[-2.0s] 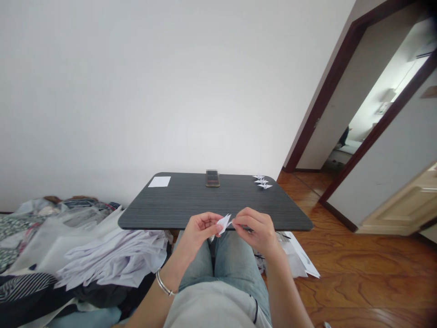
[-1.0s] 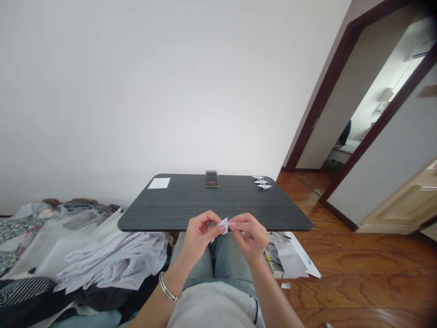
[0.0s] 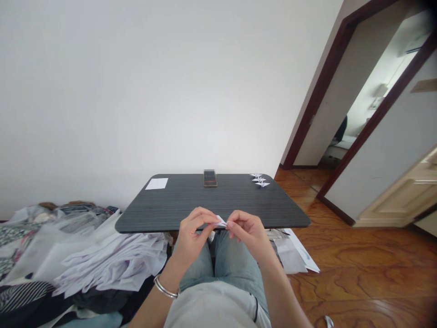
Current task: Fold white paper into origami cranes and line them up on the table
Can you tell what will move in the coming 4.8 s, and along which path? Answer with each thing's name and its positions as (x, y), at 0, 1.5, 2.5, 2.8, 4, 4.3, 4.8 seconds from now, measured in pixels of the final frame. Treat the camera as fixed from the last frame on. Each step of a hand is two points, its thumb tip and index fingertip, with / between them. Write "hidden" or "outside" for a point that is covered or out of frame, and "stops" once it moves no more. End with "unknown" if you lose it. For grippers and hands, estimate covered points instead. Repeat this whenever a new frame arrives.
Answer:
right hand: (226, 222)/(228, 229) (228, 220)/(228, 228) (225, 217)/(221, 220) (223, 219)/(223, 222) (224, 221)/(225, 224) stops

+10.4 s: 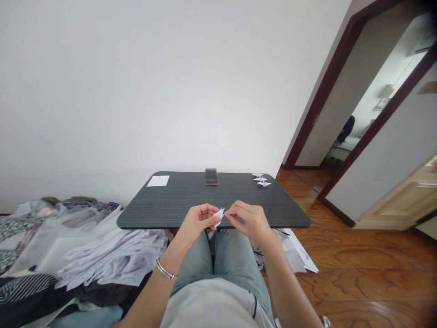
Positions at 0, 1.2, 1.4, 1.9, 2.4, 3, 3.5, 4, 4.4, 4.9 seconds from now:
right hand: (229, 215)/(226, 218) (228, 215)/(231, 225) (228, 215)/(229, 222) (233, 210)/(230, 218) (226, 214)/(224, 217) (225, 214)/(224, 217) (225, 212)/(225, 209) (227, 210)/(225, 212) stops

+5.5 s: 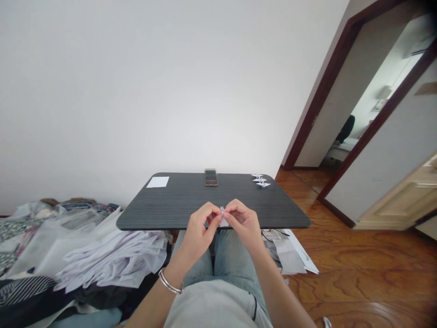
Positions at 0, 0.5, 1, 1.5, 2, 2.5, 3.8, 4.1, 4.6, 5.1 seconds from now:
left hand: (221, 216)/(222, 222) (222, 216)/(223, 223) (220, 213)/(219, 219) (220, 212)/(221, 216) (220, 212)/(221, 217) (220, 213)/(220, 217) (212, 207)/(217, 215) (215, 210)/(215, 216) (214, 209)/(214, 211) (221, 219)/(218, 219)
right hand: (224, 213)/(225, 217) (224, 213)/(226, 218) (223, 217)/(224, 218) (222, 219)/(228, 219) (221, 222)/(226, 220) (221, 222)/(227, 221) (219, 224)/(224, 222) (218, 225)/(223, 222) (222, 218)/(228, 217) (224, 215)/(228, 216)

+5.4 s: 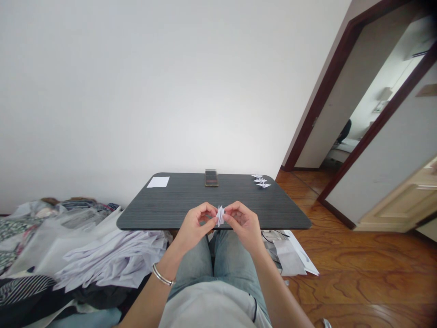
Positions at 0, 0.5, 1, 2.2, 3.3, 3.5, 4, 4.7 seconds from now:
left hand: (221, 218)/(217, 220) (220, 218)/(218, 220) (222, 219)/(218, 221) (225, 221)/(224, 214) stops
right hand: (224, 215)/(225, 214) (226, 214)/(225, 217) (228, 216)/(226, 217) (234, 217)/(229, 222) stops

